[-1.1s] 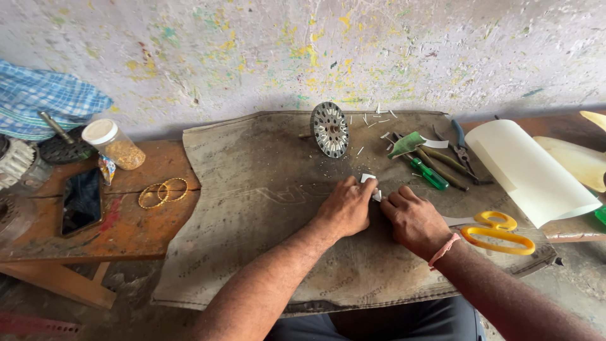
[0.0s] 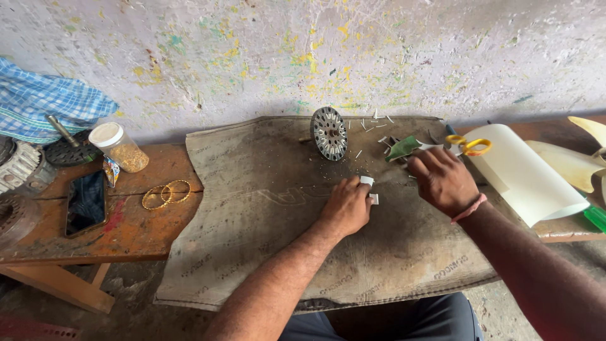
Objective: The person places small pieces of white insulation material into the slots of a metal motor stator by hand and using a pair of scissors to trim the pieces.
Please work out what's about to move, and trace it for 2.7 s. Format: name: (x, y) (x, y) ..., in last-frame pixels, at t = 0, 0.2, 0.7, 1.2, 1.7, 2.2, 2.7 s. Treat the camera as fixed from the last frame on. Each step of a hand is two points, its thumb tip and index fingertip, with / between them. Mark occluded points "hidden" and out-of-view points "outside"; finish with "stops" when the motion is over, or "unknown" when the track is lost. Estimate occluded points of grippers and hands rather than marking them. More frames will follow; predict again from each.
small white insulation paper piece: (366, 180) (367, 180) (365, 148) (347, 104) (341, 114) stops
left hand: (372, 201)/(367, 190) (372, 201)/(368, 189) (357, 153)/(361, 150) (344, 108)/(343, 101) (337, 112)/(336, 109) (341, 118)/(341, 114) (337, 117)/(336, 118)
right hand: (419, 169)/(410, 163) (425, 186)/(419, 181) (371, 142)/(366, 144) (352, 106)/(352, 100) (350, 115)/(350, 113) (351, 121)/(354, 119) (347, 125)/(348, 118)

